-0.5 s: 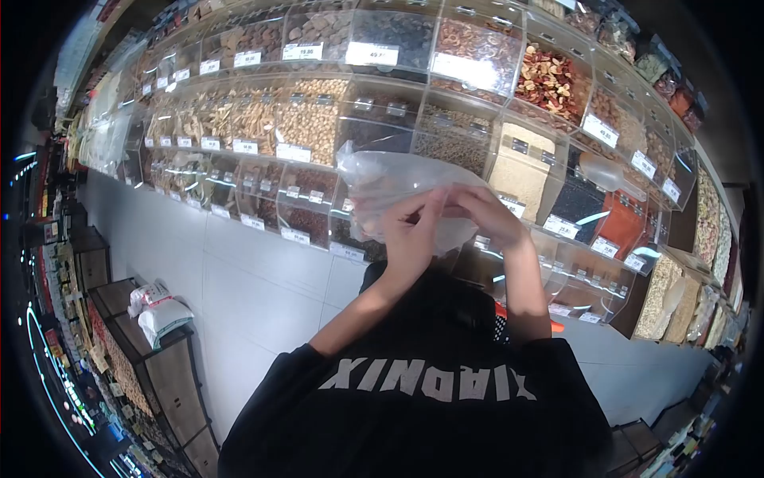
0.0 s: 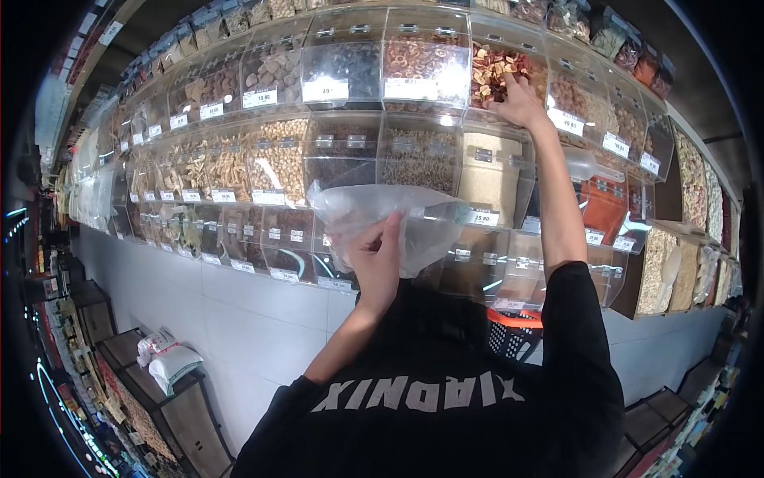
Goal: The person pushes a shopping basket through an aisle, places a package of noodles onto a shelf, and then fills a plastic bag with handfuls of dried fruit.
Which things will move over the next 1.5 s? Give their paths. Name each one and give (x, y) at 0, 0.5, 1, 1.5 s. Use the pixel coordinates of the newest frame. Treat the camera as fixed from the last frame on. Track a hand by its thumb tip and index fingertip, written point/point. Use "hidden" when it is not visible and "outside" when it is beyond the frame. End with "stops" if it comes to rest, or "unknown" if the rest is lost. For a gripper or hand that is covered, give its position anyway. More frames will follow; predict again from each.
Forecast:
right hand: (491, 99)/(510, 72) (482, 103)/(499, 71) (484, 102)/(494, 67) (485, 95)/(495, 62)

